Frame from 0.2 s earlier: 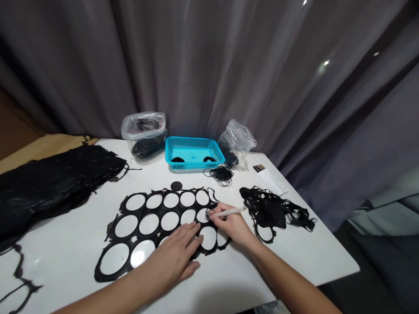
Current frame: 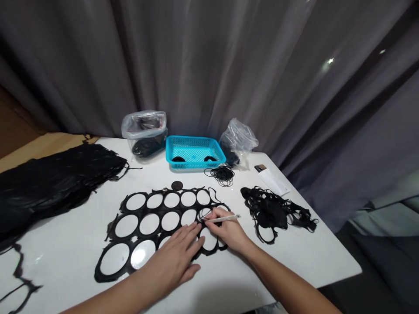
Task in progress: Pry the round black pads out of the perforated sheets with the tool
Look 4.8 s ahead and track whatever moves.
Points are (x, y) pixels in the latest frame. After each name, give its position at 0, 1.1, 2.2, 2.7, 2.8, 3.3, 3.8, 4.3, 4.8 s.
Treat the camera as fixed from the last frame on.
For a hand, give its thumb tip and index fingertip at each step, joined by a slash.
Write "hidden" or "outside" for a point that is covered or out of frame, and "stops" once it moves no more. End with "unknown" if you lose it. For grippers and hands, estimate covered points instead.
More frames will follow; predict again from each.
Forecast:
white pry tool: (224, 219) (211, 213) (216, 200) (212, 244) (212, 250) (210, 269) (238, 189) (231, 184) (217, 187)
bunch of thin black rings: (205, 215) (190, 217) (204, 197) (190, 235) (190, 238) (189, 246) (221, 183) (210, 188) (200, 193)
left hand: (195, 262)/(206, 240) (181, 253)/(193, 236) (177, 254)/(188, 236) (174, 279)/(187, 259) (174, 283)/(187, 261) (172, 285)/(187, 265) (171, 289)/(187, 268) (181, 233)/(189, 215) (181, 235)/(187, 216)
right hand: (208, 221)/(212, 225) (196, 219)/(200, 222) (208, 200)/(206, 201) (197, 246)/(200, 253) (195, 255)/(197, 262) (192, 264)/(194, 272) (224, 188)/(226, 193) (214, 180)/(220, 182) (201, 188)/(210, 192)

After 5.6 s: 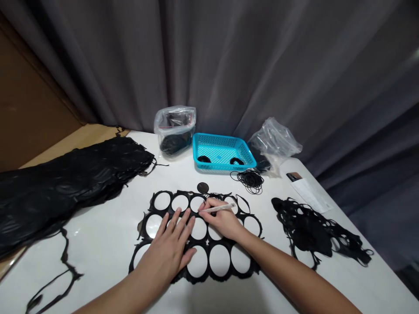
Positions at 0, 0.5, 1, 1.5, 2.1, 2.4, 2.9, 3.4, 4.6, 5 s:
white pry tool: (218, 208) (223, 195) (242, 174) (223, 190) (244, 168) (251, 164) (273, 154) (223, 221) (230, 228) (226, 275)
bunch of thin black rings: (204, 207) (215, 183) (224, 183) (212, 201) (223, 173) (227, 171) (245, 155) (213, 213) (204, 236) (201, 263)
left hand: (195, 244)/(198, 219) (192, 245)/(195, 220) (194, 248)/(195, 220) (204, 226)/(208, 202) unknown
right hand: (202, 211)/(205, 216) (217, 191)/(215, 196) (222, 176)/(230, 181) (216, 196)/(219, 194) (224, 160)/(228, 159) (231, 153)/(236, 152) (249, 139)/(256, 142) (201, 228)/(209, 232) (209, 239)/(216, 241) (205, 274)/(213, 286)

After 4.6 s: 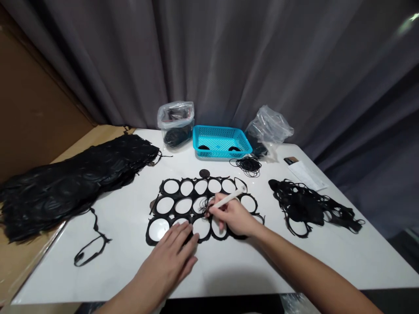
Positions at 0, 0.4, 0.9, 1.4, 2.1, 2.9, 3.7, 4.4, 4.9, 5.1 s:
white pry tool: (227, 200) (224, 236) (237, 201) (232, 212) (221, 235) (225, 187) (201, 250) (201, 258) (216, 179) (191, 210)
bunch of thin black rings: (205, 207) (203, 227) (215, 206) (211, 224) (209, 221) (210, 201) (192, 225) (192, 226) (200, 190) (176, 214)
left hand: (194, 253)/(201, 235) (199, 269)/(199, 247) (196, 260)/(200, 244) (202, 215)/(209, 216) (198, 265)/(203, 245) (183, 267)/(191, 248) (177, 271)/(186, 250) (176, 271)/(184, 251) (175, 273)/(183, 252) (166, 271)/(173, 253)
right hand: (209, 208)/(215, 211) (207, 235)/(214, 243) (218, 207)/(227, 209) (216, 219)/(223, 220) (205, 238)/(209, 246) (206, 195)/(214, 196) (184, 250)/(187, 256) (184, 255)/(184, 262) (201, 182)/(209, 187) (173, 222)/(182, 226)

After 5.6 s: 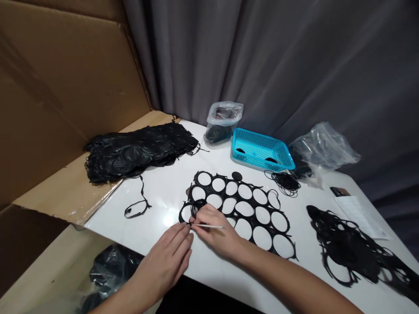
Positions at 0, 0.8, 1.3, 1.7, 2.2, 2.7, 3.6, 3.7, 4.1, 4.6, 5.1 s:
white pry tool: (208, 226) (242, 170) (231, 204) (226, 219) (246, 164) (213, 199) (229, 155) (222, 166) (217, 180) (215, 164) (231, 180)
bunch of thin black rings: (198, 208) (226, 172) (215, 195) (214, 199) (231, 165) (199, 193) (216, 156) (208, 168) (202, 178) (206, 163) (216, 178)
left hand: (188, 249)/(197, 236) (191, 236)/(200, 225) (211, 228)/(211, 211) (210, 227)/(211, 211) (209, 227)/(211, 210) (201, 229)/(202, 210) (200, 217)/(202, 208) (204, 211)/(204, 196) (206, 212)/(204, 196) (206, 211)/(205, 196) (212, 207)/(213, 192)
right hand: (193, 226)/(197, 233) (226, 172)/(232, 178) (215, 206)/(219, 211) (213, 213)/(215, 219) (234, 164)/(237, 170) (198, 203)/(205, 207) (219, 158)/(222, 161) (210, 171)/(214, 174) (203, 185)/(209, 187) (212, 160)/(210, 164) (218, 184)/(222, 187)

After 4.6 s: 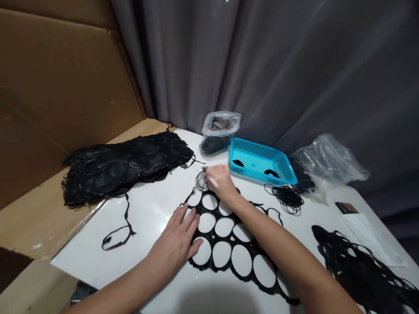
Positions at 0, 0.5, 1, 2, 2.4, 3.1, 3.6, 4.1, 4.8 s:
white pry tool: (212, 181) (230, 200) (228, 210) (253, 196) (246, 208) (299, 179) (364, 201) (391, 174) (360, 168)
bunch of thin black rings: (202, 180) (213, 198) (211, 201) (236, 193) (229, 201) (266, 193) (311, 175) (317, 174) (303, 164)
left hand: (201, 237)/(200, 219) (208, 234)/(210, 214) (208, 235)/(209, 214) (221, 229)/(222, 213) (217, 233)/(221, 214) (264, 208)/(282, 168) (310, 161)/(294, 138) (311, 187)/(300, 166) (290, 162)/(280, 149)
right hand: (209, 177)/(207, 180) (215, 204)/(220, 209) (212, 210)/(217, 215) (236, 196)/(242, 203) (229, 209)/(234, 214) (275, 195)/(281, 197) (319, 213)/(325, 217) (379, 175)/(360, 188) (331, 171)/(330, 179)

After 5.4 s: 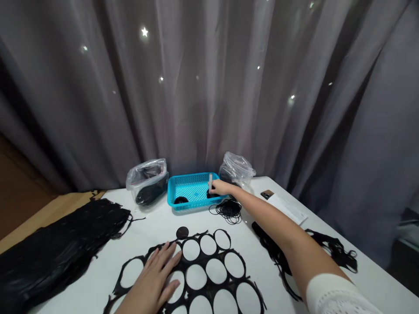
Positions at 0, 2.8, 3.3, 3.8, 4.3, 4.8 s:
white pry tool: (210, 182) hidden (197, 293) (231, 243) (256, 286) (294, 260)
black sheet filled with round pads: hidden (28, 276) (79, 274) (179, 274) (194, 258) (195, 281)
left hand: (176, 279)/(183, 253) (65, 256)/(61, 247) (94, 204)/(99, 217) (122, 273)/(120, 274) (118, 307)/(139, 294) outside/(153, 313)

